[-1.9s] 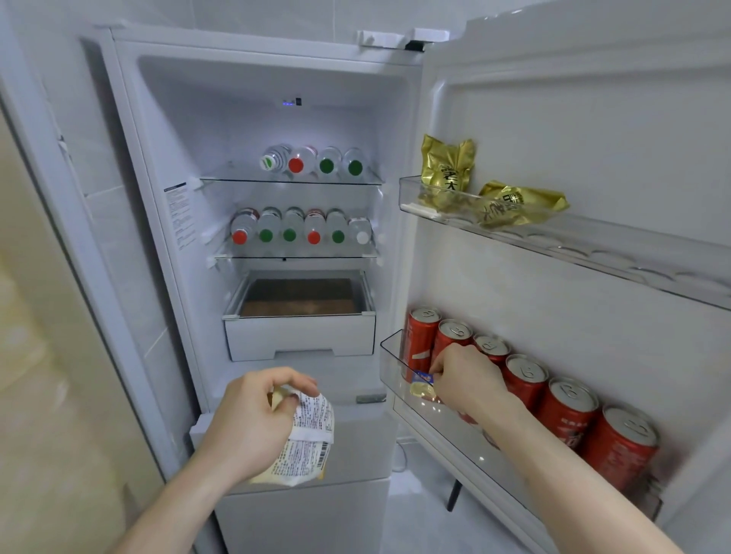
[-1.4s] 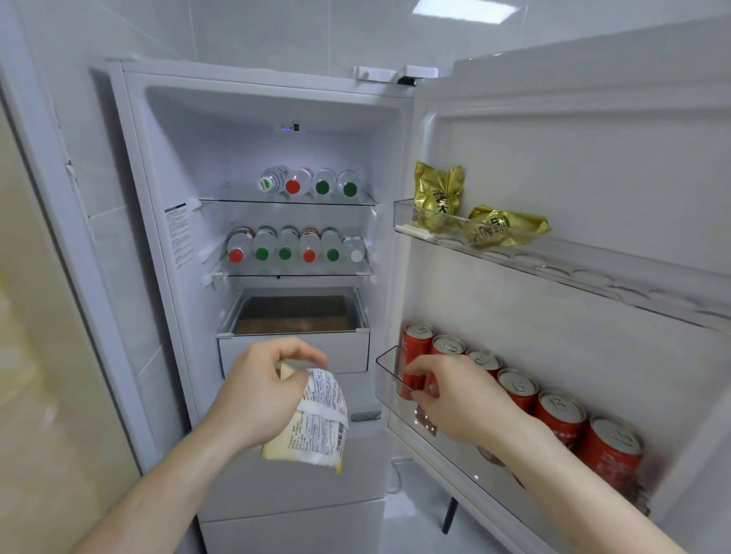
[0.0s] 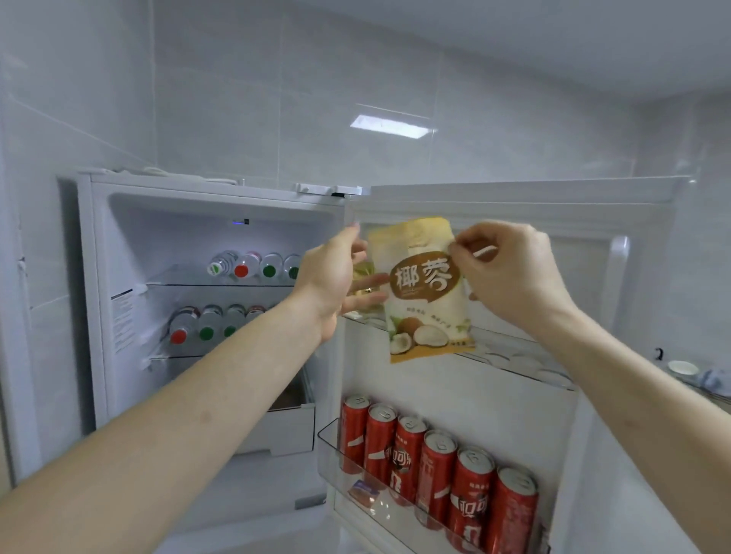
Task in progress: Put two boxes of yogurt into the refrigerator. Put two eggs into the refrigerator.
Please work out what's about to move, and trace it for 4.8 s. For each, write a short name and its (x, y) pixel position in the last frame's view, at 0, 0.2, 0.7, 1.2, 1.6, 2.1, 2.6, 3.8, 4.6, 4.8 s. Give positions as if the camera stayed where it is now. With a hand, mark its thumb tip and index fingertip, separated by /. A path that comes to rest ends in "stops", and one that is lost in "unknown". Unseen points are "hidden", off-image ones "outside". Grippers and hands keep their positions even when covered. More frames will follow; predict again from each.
yellow and white bag of shredded coconut: (423, 290) (470, 261) (523, 253) (520, 296) (514, 302) hidden hidden hidden hidden hidden
left hand: (360, 228)/(373, 247) (388, 256)/(399, 256) (389, 323)/(400, 290) (388, 342)/(401, 296) (312, 370)/(336, 313) outside outside unknown
right hand: (457, 244)/(453, 249) (508, 217)/(507, 221) (566, 215)/(565, 219) (563, 267)/(555, 213) (413, 338)/(399, 302) outside/(97, 514) outside unknown

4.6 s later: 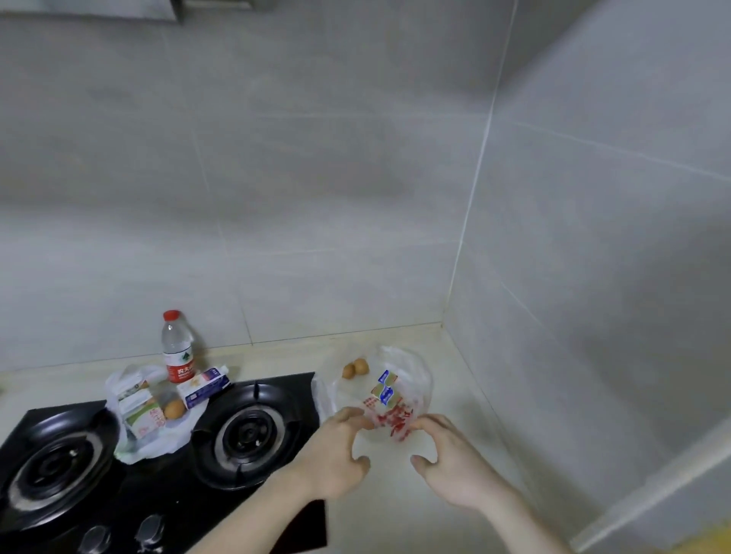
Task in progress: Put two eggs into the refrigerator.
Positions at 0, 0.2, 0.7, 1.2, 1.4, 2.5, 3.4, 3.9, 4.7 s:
brown egg: (348, 371) (348, 371) (348, 371) (352, 363) (351, 363) hidden (338, 352) (343, 377) hidden
brown egg: (361, 366) (361, 366) (361, 366) (361, 366) (361, 366) (357, 361) (374, 379) (413, 421) hidden
left hand: (364, 458)/(373, 423) (384, 435)/(384, 412) (370, 398)/(365, 383) (348, 386)/(358, 364) (348, 381)/(357, 372) (318, 360)/(340, 352) (330, 361)/(353, 352) (341, 388)/(358, 383) unknown
right hand: (414, 458)/(405, 430) (425, 430)/(413, 411) (431, 413)/(413, 393) (413, 398)/(402, 386) (411, 399)/(403, 385) (371, 382)/(359, 354) (372, 375)/(369, 364) (392, 419)/(398, 398) unknown

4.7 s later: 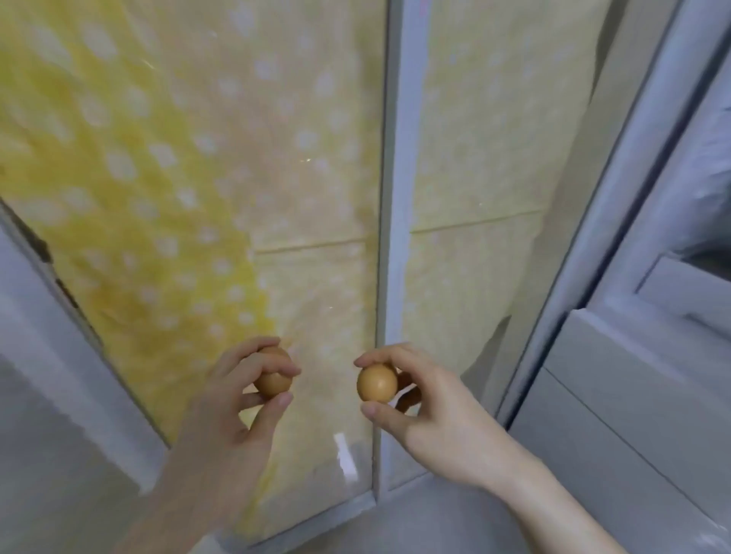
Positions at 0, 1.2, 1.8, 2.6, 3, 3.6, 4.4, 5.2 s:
brown egg: (273, 375) outside outside outside outside outside outside outside
brown egg: (377, 383) outside outside outside outside outside outside outside
left hand: (282, 399)/(299, 381) outside outside outside outside outside outside outside
right hand: (366, 404)/(357, 371) outside outside outside outside outside outside outside

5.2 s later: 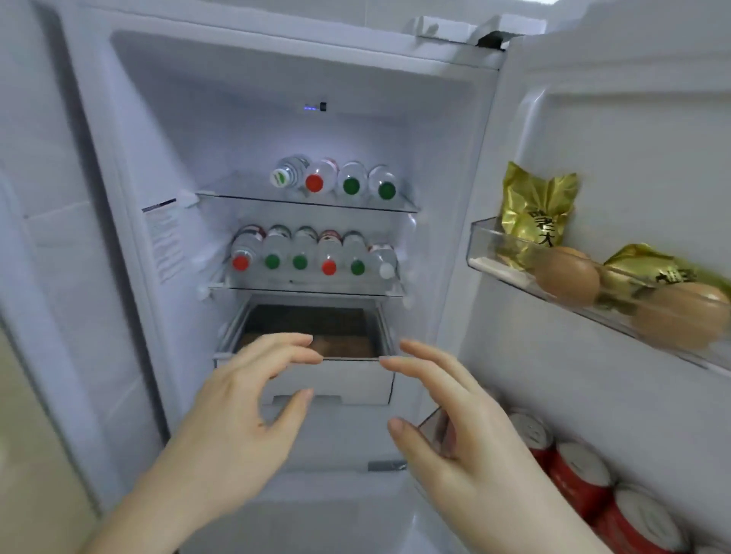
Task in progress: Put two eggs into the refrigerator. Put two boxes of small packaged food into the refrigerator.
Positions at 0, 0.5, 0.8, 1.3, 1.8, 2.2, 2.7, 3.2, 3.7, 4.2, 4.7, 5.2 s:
left hand: (309, 393)/(326, 365) (97, 441)/(113, 392) outside/(10, 415) outside unknown
right hand: (390, 420)/(377, 368) (201, 414)/(183, 373) (118, 420)/(97, 374) outside unknown

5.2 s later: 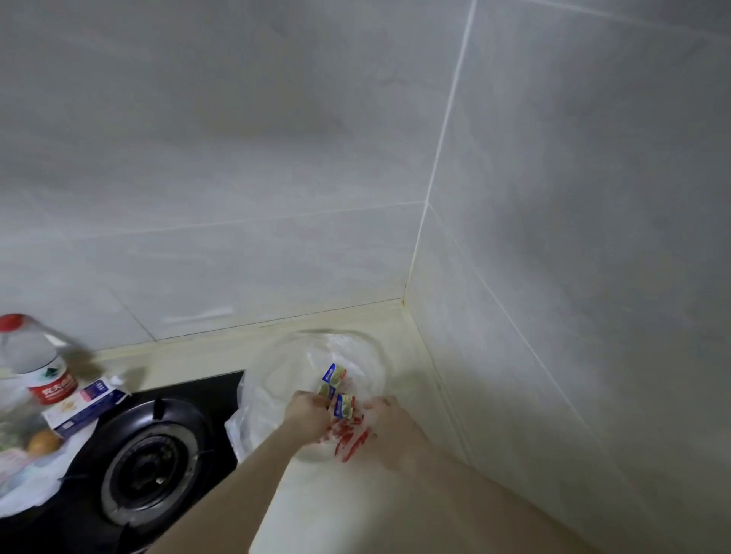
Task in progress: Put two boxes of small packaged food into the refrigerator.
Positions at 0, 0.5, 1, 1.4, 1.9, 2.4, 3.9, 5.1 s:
small blue and gold butter packet: (327, 394) (300, 414) (302, 414) (386, 485) hidden hidden hidden hidden
small blue and gold butter packet: (345, 407) (342, 406) (363, 404) (445, 523) hidden hidden hidden hidden
left hand: (318, 417)/(328, 416) (290, 448)/(302, 417) (285, 437)/(302, 421) (357, 505)/(385, 501) unknown
right hand: (368, 438)/(364, 419) (339, 421)/(339, 388) (348, 420)/(361, 408) outside/(452, 523) unknown

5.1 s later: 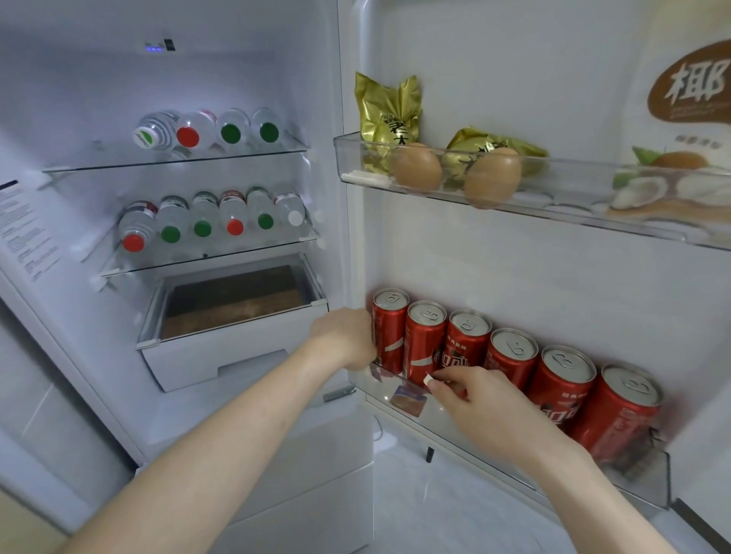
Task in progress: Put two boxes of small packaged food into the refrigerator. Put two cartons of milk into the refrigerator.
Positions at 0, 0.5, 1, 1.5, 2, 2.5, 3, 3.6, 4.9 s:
small blue and gold butter packet: (431, 382) (431, 388) (432, 414) hidden hidden hidden hidden hidden hidden
left hand: (364, 342)/(362, 344) (367, 350)/(361, 369) (349, 370)/(374, 355) (225, 434)/(253, 397) outside/(29, 510) outside unknown
right hand: (429, 376)/(423, 380) (440, 382)/(428, 389) (443, 395)/(432, 393) (336, 432)/(327, 392) (117, 485)/(96, 443) outside unknown

